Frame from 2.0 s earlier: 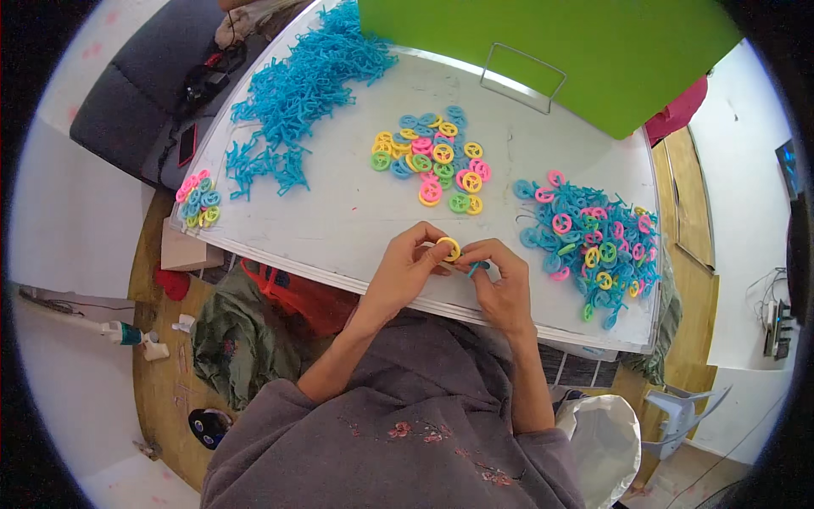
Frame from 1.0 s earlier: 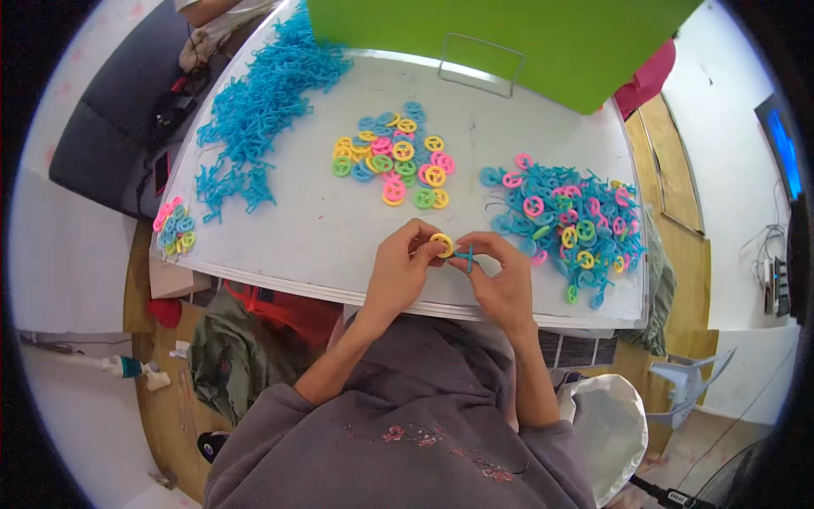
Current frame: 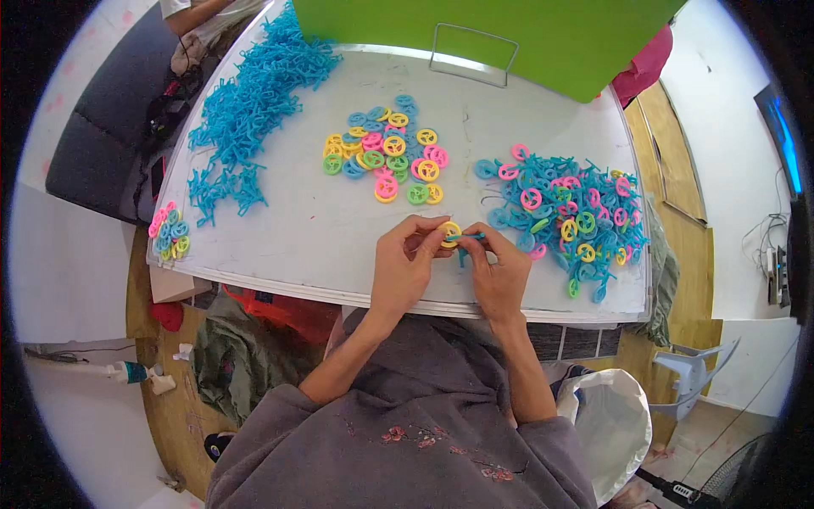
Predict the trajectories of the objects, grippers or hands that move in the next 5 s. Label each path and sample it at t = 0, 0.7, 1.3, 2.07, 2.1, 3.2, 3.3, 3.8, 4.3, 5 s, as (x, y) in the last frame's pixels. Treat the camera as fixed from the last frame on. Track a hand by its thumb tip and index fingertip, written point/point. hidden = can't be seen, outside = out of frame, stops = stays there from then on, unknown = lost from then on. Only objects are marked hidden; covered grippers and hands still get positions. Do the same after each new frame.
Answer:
yellow plastic wheel: (449, 234) (435, 236) (491, 257) hidden hidden hidden (468, 266) (472, 268) hidden hidden
blue plastic toy bike frame: (466, 243) (450, 250) (483, 236) (465, 249) (464, 249) (463, 245) (465, 242) (473, 241) (464, 242) hidden
yellow plastic wheel: (434, 193) (434, 193) (438, 211) (443, 234) (443, 234) (441, 239) (445, 241) (452, 239) (437, 240) hidden
left hand: (442, 232)/(447, 222) (426, 226)/(435, 224) (432, 208)/(437, 196) (436, 229)/(443, 221) (434, 230)/(442, 222) (425, 235)/(436, 229) (429, 236)/(441, 230) (433, 233)/(448, 228) (435, 246)/(440, 232) (264, 216)/(258, 202)
right hand: (464, 240)/(468, 231) (459, 251)/(458, 238) (483, 246)/(491, 232) (468, 255)/(470, 242) (467, 256)/(469, 244) (459, 253)/(462, 240) (458, 253)/(462, 243) (465, 243)/(461, 240) (464, 248)/(469, 237) (607, 187)/(617, 178)

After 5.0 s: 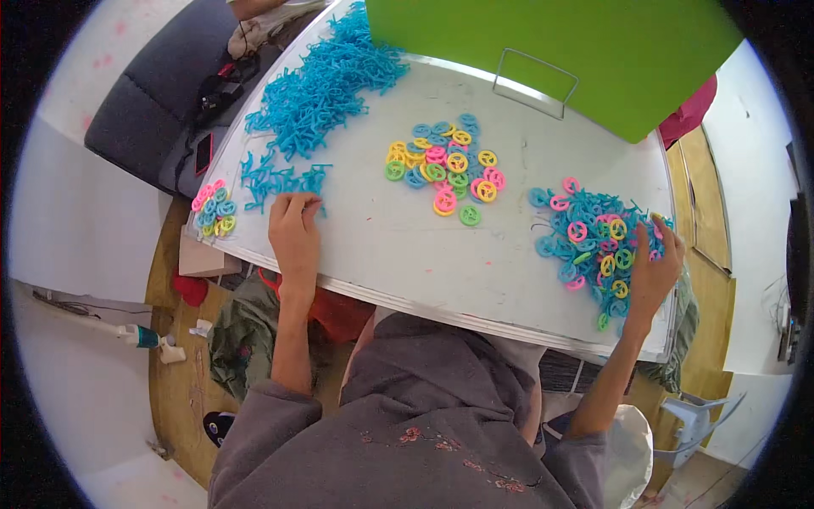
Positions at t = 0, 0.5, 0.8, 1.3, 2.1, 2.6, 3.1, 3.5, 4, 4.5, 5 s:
blue plastic toy bike frame: hidden (315, 204) (292, 196) (317, 238) (485, 265) (501, 272) (521, 270) (530, 267) (522, 267) (508, 264) (500, 273)
green plastic wheel: (469, 215) (469, 215) (469, 215) (469, 215) (469, 215) (469, 215) (476, 227) (498, 260) (494, 261) (487, 251) (490, 254)
left hand: (316, 210)/(312, 195) (315, 213)/(319, 196) (303, 193)/(307, 176) (335, 247)/(312, 206) (474, 272)/(474, 246) (479, 273)/(490, 250) (476, 231)/(472, 217) (494, 254)/(492, 254) (492, 254)/(492, 254) (490, 250)/(488, 241) (485, 247)/(490, 240)
right hand: (645, 227)/(655, 219) (613, 234)/(618, 225) (597, 241)/(601, 233) (545, 258)/(546, 246) (498, 266)/(488, 256) (492, 279)/(501, 249) (508, 274)/(511, 264) (510, 272)/(511, 262) (508, 269)/(509, 257) (508, 263)/(514, 247) (501, 267)/(506, 256)

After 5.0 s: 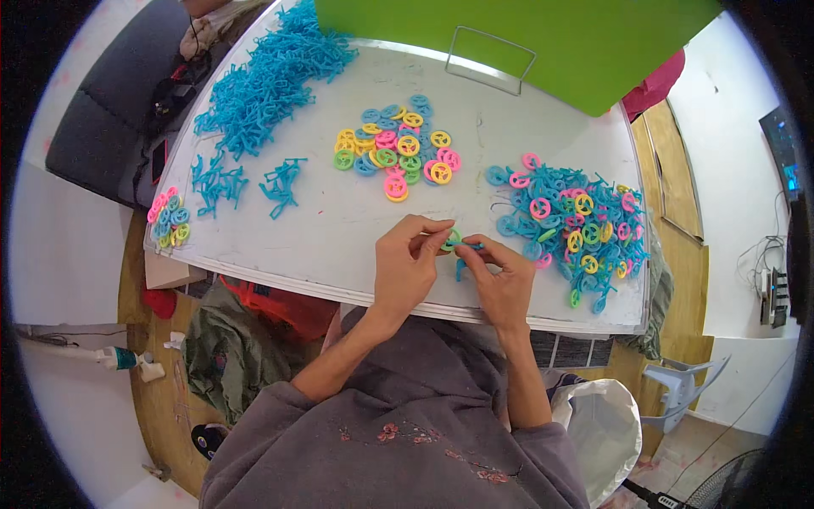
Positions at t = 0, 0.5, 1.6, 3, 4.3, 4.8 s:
blue plastic toy bike frame: (463, 257) (467, 249) (476, 266) (469, 235) (477, 230) (500, 246)
green plastic wheel: (450, 239) (454, 239) (477, 252) (499, 247) (479, 254) (493, 236)
green plastic wheel: hidden hidden hidden (447, 224) (457, 228) (470, 243)
left hand: (444, 232)/(449, 224) (439, 233)/(445, 229) (461, 243)/(466, 235) (442, 220)/(445, 212) (440, 224)/(452, 215) (472, 253)/(479, 226)
right hand: (463, 251)/(467, 240) (464, 248)/(469, 236) (481, 269)/(480, 246) (471, 244)/(477, 229) (474, 236)/(475, 232) (512, 246)/(517, 235)

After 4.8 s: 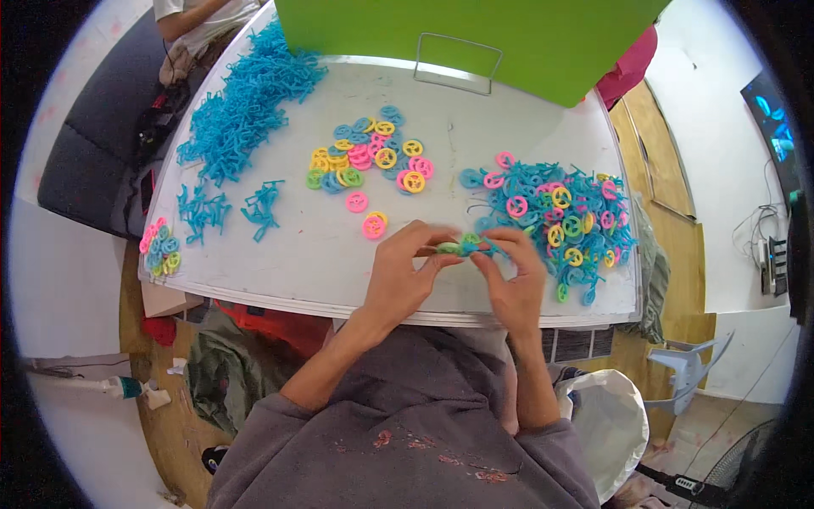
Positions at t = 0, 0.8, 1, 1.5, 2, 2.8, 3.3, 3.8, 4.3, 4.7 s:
green plastic wheel: hidden (406, 245) (406, 245) (406, 245) (406, 245) (414, 246) (434, 249) (434, 253) (431, 252) (442, 243)
blue plastic toy bike frame: hidden hidden hidden (252, 223) (394, 259) (469, 246) (465, 254) stops
left hand: (451, 257)/(455, 231) (376, 245)/(377, 224) (280, 226)/(270, 208) (235, 230)/(235, 213) (376, 239)/(389, 223) (409, 252)/(410, 240) (431, 248)/(427, 240) (428, 254)/(424, 250) (430, 257)/(424, 250) (432, 243)/(440, 228)
right hand: (491, 247)/(495, 236) (611, 197)/(625, 189) (583, 204)/(589, 195) (499, 223)/(500, 215) (402, 288)/(396, 237) (463, 248)/(463, 241) (455, 260)/(462, 235) (449, 263)/(454, 237) (447, 261)/(455, 234) (454, 252)/(460, 237)

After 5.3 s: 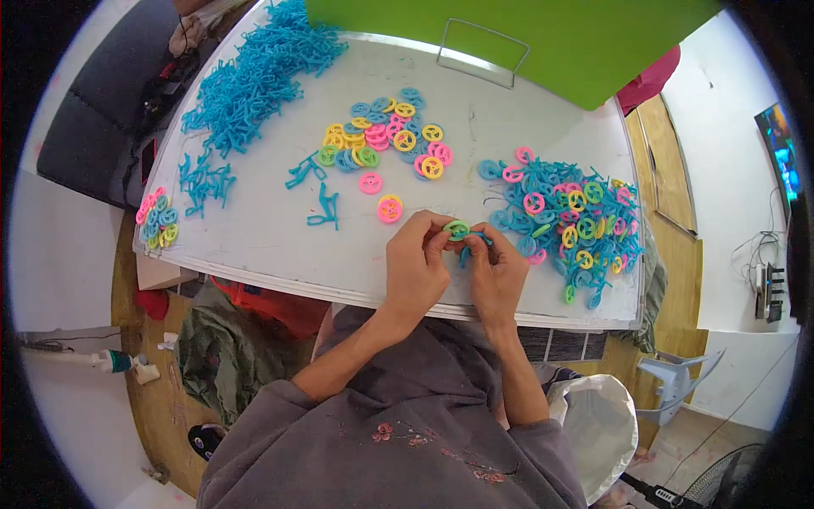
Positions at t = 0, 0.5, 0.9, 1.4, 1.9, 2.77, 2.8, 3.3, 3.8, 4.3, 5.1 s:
green plastic wheel: (455, 229) (450, 230) (450, 241) hidden hidden (463, 260) (463, 260) hidden hidden hidden hidden
blue plastic toy bike frame: (469, 246) (469, 237) (460, 268) (458, 224) (453, 238) (463, 232) (463, 232) (469, 230) (590, 187) hidden hidden
green plastic wheel: (365, 157) (365, 157) (365, 157) (375, 163) (427, 223) (444, 228) (445, 228) (441, 226) (574, 176) (576, 202) (576, 202)
blue plastic toy bike frame: (326, 209) (326, 209) (326, 209) (326, 209) (326, 209) (326, 209) (326, 209) (326, 209) (326, 209) (320, 214) (437, 251)
left hand: (442, 231)/(452, 225) (435, 233)/(439, 223) (444, 237)/(449, 234) (371, 159)/(368, 147) (425, 222)/(420, 217) (428, 222)/(441, 212) (428, 222)/(441, 212) (438, 230)/(446, 218) (341, 218)/(330, 194) (303, 237)/(307, 213) (414, 247)/(420, 228)
right hand: (470, 236)/(470, 235) (467, 237)/(470, 228) (467, 273)/(460, 250) (464, 237)/(465, 223) (462, 241)/(459, 227) (464, 238)/(457, 229) (465, 238)/(457, 228) (469, 239)/(474, 225) (589, 205)/(600, 193) (605, 213)/(621, 197) (426, 260)/(430, 246)

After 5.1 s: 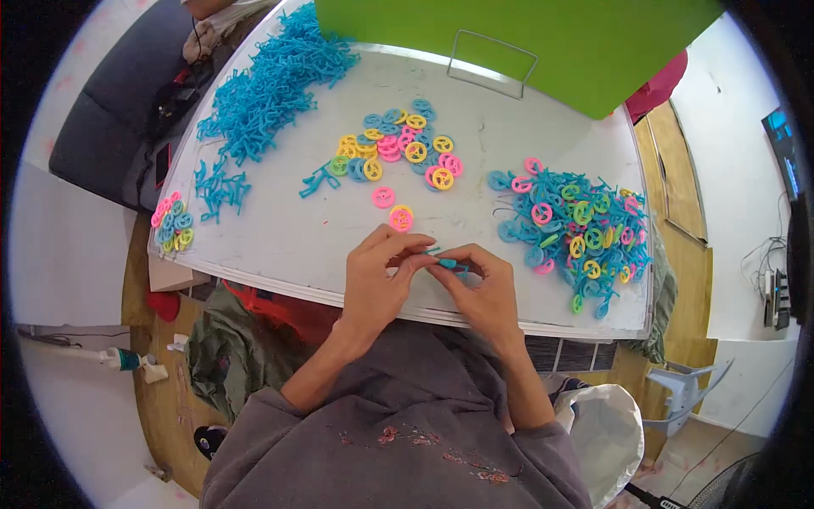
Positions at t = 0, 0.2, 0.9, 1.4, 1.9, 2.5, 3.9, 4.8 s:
blue plastic toy bike frame: (446, 261) (454, 259) (468, 252) (464, 253) (455, 257) (466, 257) (451, 245) (464, 253)
pink plastic wheel: (399, 220) (399, 220) (434, 247) (432, 249) (438, 250) (441, 253) hidden (472, 271)
pink plastic wheel: (383, 197) (383, 197) (383, 197) (383, 197) (383, 197) (383, 197) (393, 205) (435, 244)
left hand: (424, 257)/(431, 238) (423, 250)/(427, 231) (436, 240)/(430, 241) (431, 247)/(427, 244) (433, 244)/(440, 231) (429, 243)/(441, 238) (390, 231)/(393, 207) (426, 242)/(429, 232)
right hand: (437, 269)/(440, 255) (444, 265)/(452, 255) (458, 257)/(464, 248) (449, 258)/(462, 241) (453, 258)/(461, 246) (465, 259)/(461, 247) (452, 257)/(460, 242) (460, 261)/(462, 250)

